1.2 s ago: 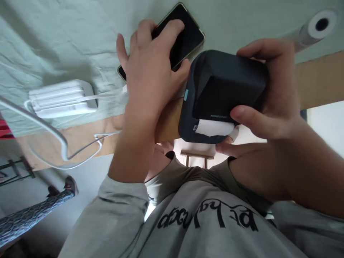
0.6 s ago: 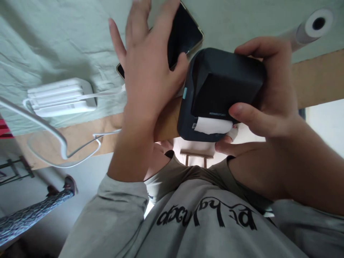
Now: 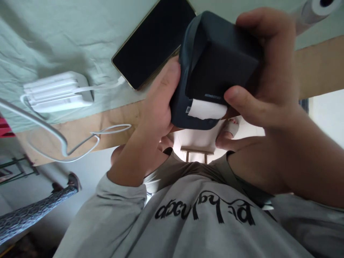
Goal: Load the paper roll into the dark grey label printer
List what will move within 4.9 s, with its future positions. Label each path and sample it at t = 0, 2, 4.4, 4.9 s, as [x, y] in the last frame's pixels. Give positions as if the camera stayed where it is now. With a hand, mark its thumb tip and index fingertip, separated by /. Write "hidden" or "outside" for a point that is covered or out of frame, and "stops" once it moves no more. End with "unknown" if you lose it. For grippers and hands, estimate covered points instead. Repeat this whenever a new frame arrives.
dark grey label printer: [214, 70] [208, 73] [200, 75] [208, 73]
white label paper roll: [207, 110] [213, 88] [227, 69] [212, 86]
left hand: [175, 56]/[200, 58] [191, 64]/[204, 70] [196, 74]/[202, 58] [202, 90]/[193, 47]
right hand: [229, 95]/[239, 22] [219, 84]/[220, 57] [221, 83]/[225, 67] unknown

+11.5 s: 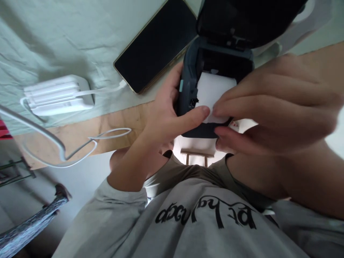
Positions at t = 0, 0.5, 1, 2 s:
white label paper roll: [216, 93] [215, 108] [214, 120] [207, 116]

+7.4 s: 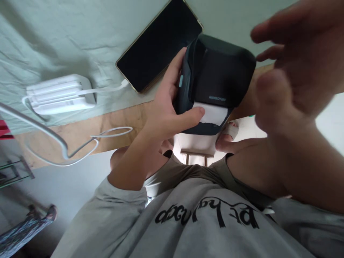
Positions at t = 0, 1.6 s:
white label paper roll: [212, 114] [204, 117]
left hand: [204, 111]/[196, 53] [176, 66]/[197, 65]

